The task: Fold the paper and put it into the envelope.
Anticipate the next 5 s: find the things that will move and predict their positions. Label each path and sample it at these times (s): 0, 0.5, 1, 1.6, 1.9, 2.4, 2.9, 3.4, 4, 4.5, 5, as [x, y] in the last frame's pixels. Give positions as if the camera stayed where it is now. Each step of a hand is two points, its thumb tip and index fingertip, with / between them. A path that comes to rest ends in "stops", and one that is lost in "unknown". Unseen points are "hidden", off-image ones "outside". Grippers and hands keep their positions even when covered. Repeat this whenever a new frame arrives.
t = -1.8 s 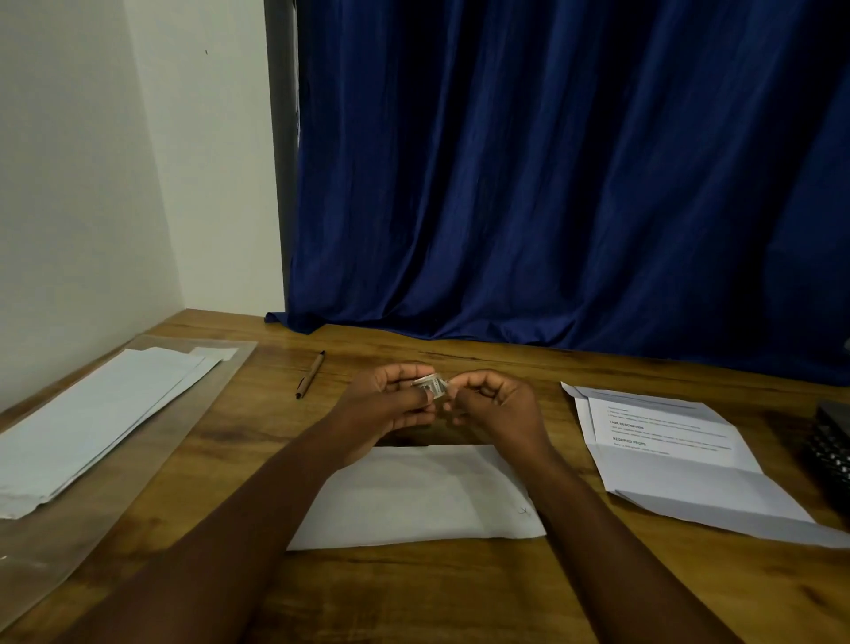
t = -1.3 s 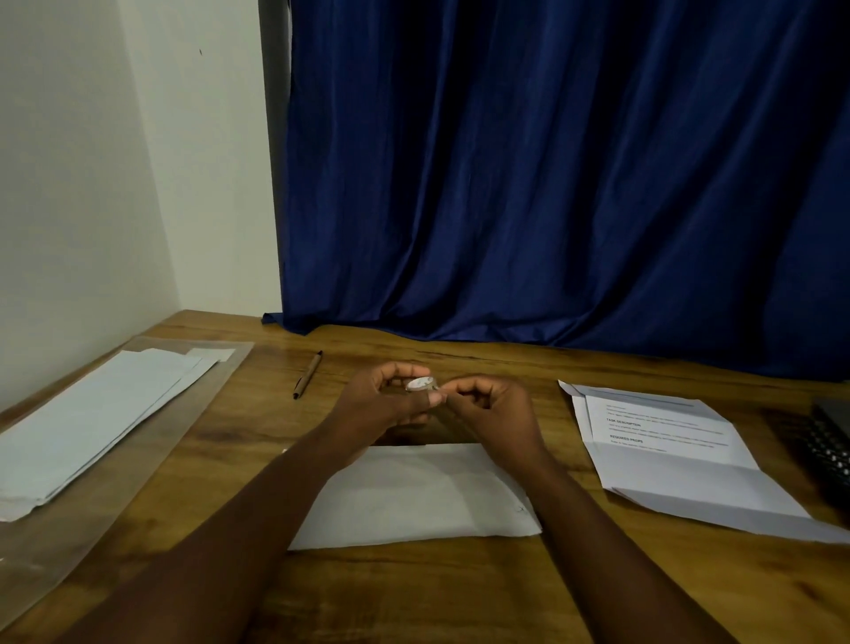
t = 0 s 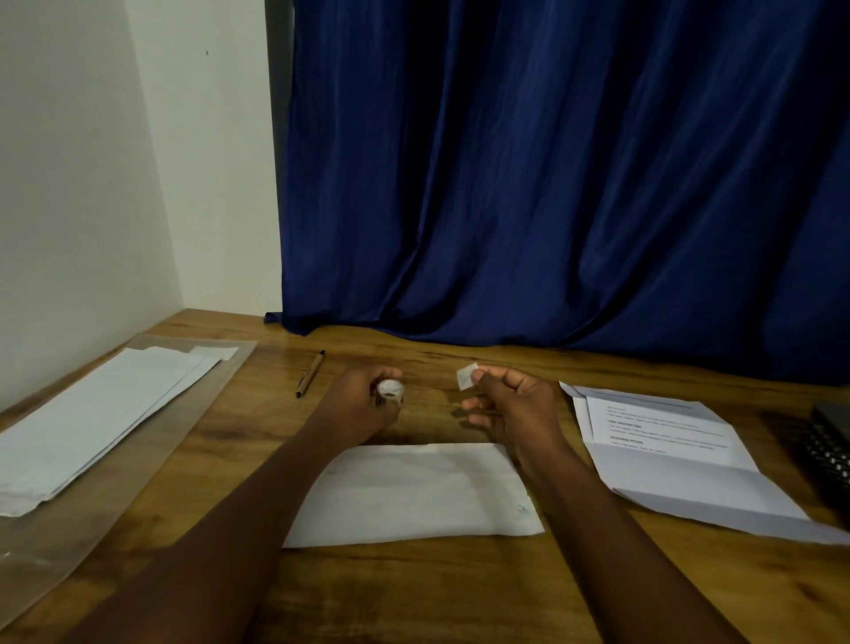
postage stamp: [467, 376] [485, 409] [470, 453] [472, 460] [473, 459] [481, 465] [482, 465] [479, 463] [486, 463] hidden hidden
white envelope with ragged end: [412, 494] [412, 494] [412, 494] [412, 494] [412, 494] [412, 494] [412, 494] [412, 494] [407, 501] [487, 490] outside
left hand: [398, 402]/[401, 371] [440, 428]/[458, 402] [452, 455]/[458, 445] [455, 456]/[463, 442] [454, 454]/[473, 442] [452, 457]/[472, 452] [451, 464]/[476, 469] [457, 449]/[463, 425] [449, 443]/[451, 449] [551, 440]/[559, 408] [660, 534]/[659, 473]
right hand: [475, 373]/[470, 371] [489, 404]/[482, 405] [482, 459]/[468, 448] [481, 467]/[467, 455] [481, 469]/[467, 457] [495, 487]/[487, 480] [492, 459]/[481, 451] [492, 445]/[495, 418] [519, 409]/[506, 414] [545, 492]/[545, 472] outside

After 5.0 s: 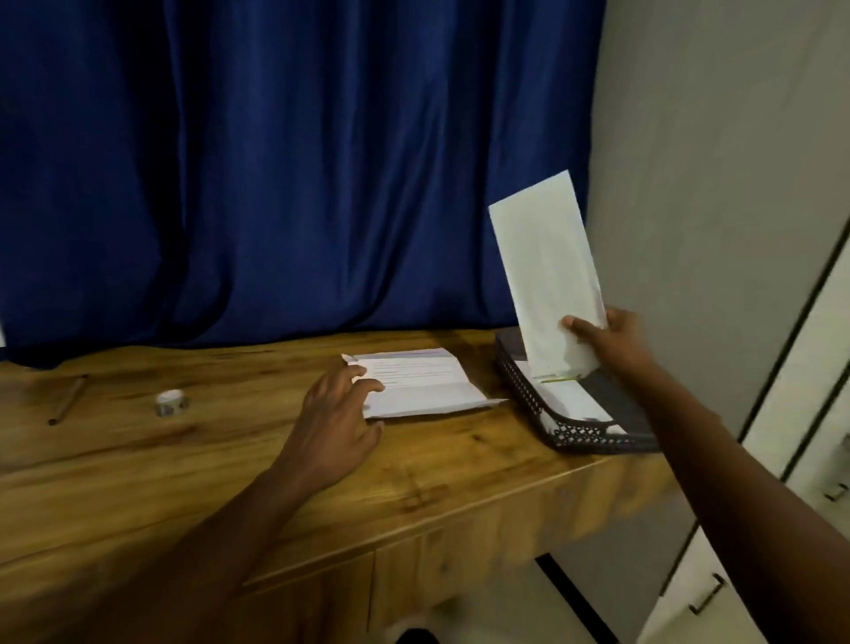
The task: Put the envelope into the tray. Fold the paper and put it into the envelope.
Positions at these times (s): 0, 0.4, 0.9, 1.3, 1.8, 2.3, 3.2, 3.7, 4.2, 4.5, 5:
white envelope with ragged end: [547, 276] [564, 372] [559, 391] [531, 388] stops
printed paper sheet: [418, 382] [418, 382] [418, 382] [411, 385] [416, 389] [385, 328] [214, 504] [228, 502] [226, 501] [229, 498] [218, 496]
left hand: [379, 427]/[379, 390] [373, 442]/[374, 402] [372, 440]/[373, 402] [370, 437]/[369, 401] [370, 435]/[369, 398] [359, 408]/[343, 367] [94, 452]/[35, 388] [161, 517]/[161, 463] [154, 523]/[159, 465] [180, 510]/[187, 462] [212, 510]/[222, 460]
right hand: [564, 323]/[571, 321] [560, 399]/[593, 393] [560, 371]/[573, 357] [432, 424]/[426, 403] [424, 419]/[440, 408] [384, 321]/[391, 324] [165, 452]/[155, 453] [227, 479]/[245, 431] [314, 456]/[353, 431] [314, 463]/[344, 437] [288, 444]/[290, 460]

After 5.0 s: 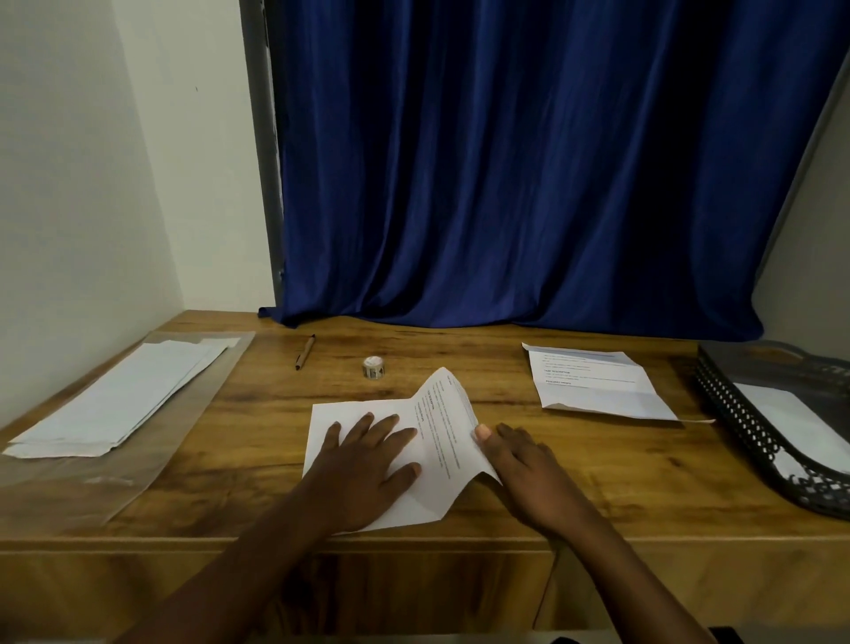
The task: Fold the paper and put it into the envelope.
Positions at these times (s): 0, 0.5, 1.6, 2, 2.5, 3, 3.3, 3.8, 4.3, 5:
printed paper sheet: [406, 455] [391, 432] [367, 460] [402, 439] [400, 445] [399, 451] [398, 459] [393, 471] [386, 451] [394, 456]
left hand: [420, 467]/[416, 426] [370, 405]/[381, 392] [282, 369]/[319, 370] [379, 434]/[388, 407] [391, 479]/[403, 428] [411, 492]/[395, 430] [409, 518]/[403, 447] [386, 503]/[395, 468] [389, 432]/[390, 416] [399, 465]/[390, 427]
right hand: [485, 425]/[473, 439] [460, 379]/[443, 366] [403, 472]/[393, 452] [410, 463]/[410, 456] [364, 452]/[367, 417] [423, 453]/[437, 409] [418, 503]/[415, 445] [413, 528]/[405, 463] [410, 430]/[417, 380] [413, 444]/[408, 414]

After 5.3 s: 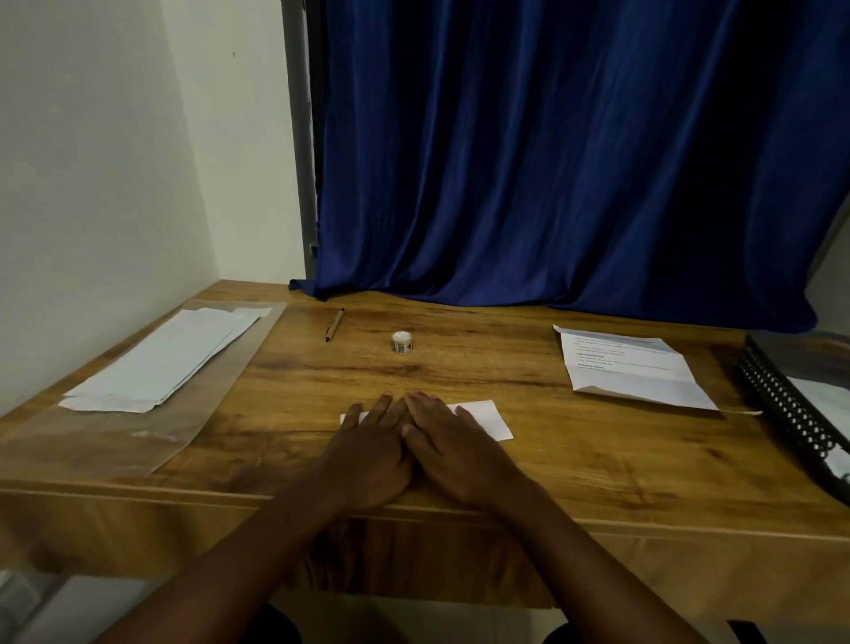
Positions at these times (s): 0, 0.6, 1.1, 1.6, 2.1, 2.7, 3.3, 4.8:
printed paper sheet: [428, 425] [423, 441] [409, 461] [397, 396] [414, 408] [415, 408] [417, 398] [575, 508]
plain white envelope: [154, 357] [154, 357] [154, 357] [154, 357] [185, 337] [180, 318] [261, 204] [442, 440]
left hand: [424, 451]/[422, 404] [412, 486]/[395, 407] [365, 454]/[374, 449] [206, 343]/[200, 329] [206, 366]/[173, 354] [151, 320]/[134, 341] [295, 309]/[298, 292] [527, 509]/[511, 377]
right hand: [405, 425]/[407, 391] [455, 447]/[469, 400] [435, 493]/[436, 458] [385, 380]/[381, 379] [397, 385]/[392, 383] [397, 389]/[382, 341] [406, 359]/[384, 353] [535, 427]/[514, 439]

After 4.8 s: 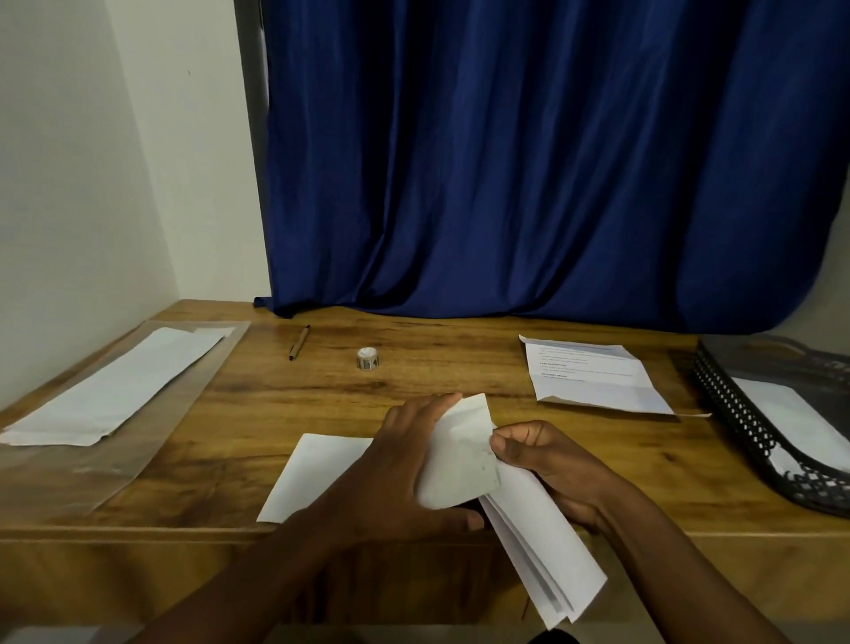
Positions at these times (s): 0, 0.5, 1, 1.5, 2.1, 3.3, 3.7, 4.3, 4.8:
printed paper sheet: [530, 522] [526, 525] [522, 529] [515, 520] [509, 510] [596, 492] [595, 484] [587, 489] [578, 488]
plain white envelope: [382, 465] [376, 462] [378, 456] [376, 451] [378, 461] [369, 453] [364, 451] [360, 465] [357, 475]
left hand: [482, 526]/[465, 393] [474, 532]/[465, 398] [476, 519]/[480, 404] [474, 527]/[481, 390] [447, 510]/[433, 395] [444, 504]/[433, 380] [438, 498]/[425, 375] [449, 437]/[421, 386] [416, 417]/[404, 423]
right hand: [490, 442]/[470, 455] [481, 448]/[469, 454] [467, 457]/[464, 464] [474, 441]/[482, 454] [459, 439]/[476, 462] [523, 465]/[521, 453] [518, 455]/[522, 449] [503, 439]/[513, 449] [496, 441]/[502, 443]

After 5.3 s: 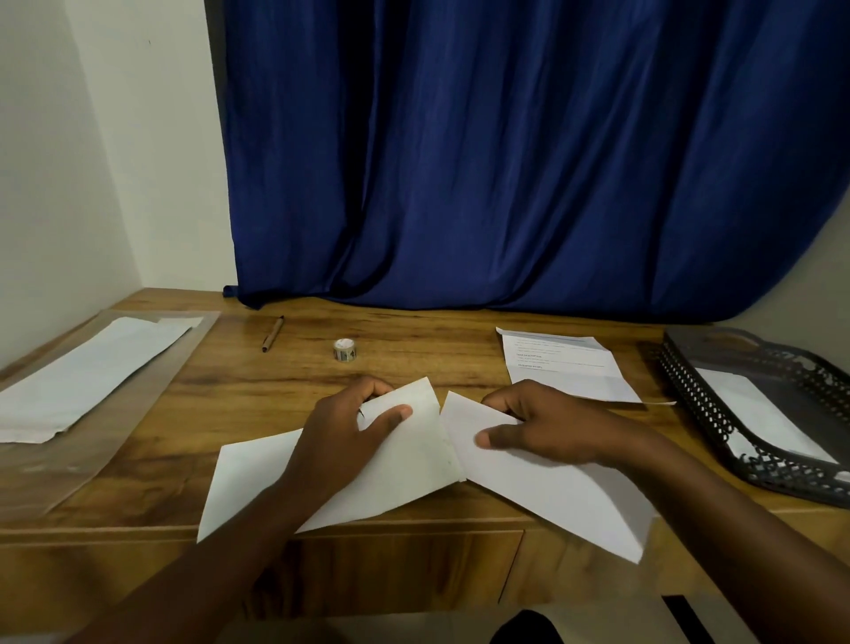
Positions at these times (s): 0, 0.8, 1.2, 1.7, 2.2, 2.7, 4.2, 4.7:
printed paper sheet: [547, 471] [549, 480] [545, 477] [552, 490] [531, 480] [498, 458] [459, 446] [460, 434]
plain white envelope: [333, 465] [336, 462] [337, 465] [332, 466] [336, 463] [331, 454] [332, 445] [328, 435]
left hand: [404, 406]/[395, 399] [400, 394]/[406, 391] [405, 395]/[412, 393] [410, 400]/[416, 395] [428, 401]/[431, 397] [417, 409]/[423, 391] [390, 506]/[394, 356] [351, 495]/[352, 361]
right hand: [472, 430]/[475, 437] [466, 440]/[470, 445] [455, 422]/[472, 441] [454, 434]/[480, 453] [447, 436]/[457, 446] [447, 428]/[455, 410] [481, 429]/[482, 424] [481, 419]/[480, 414]

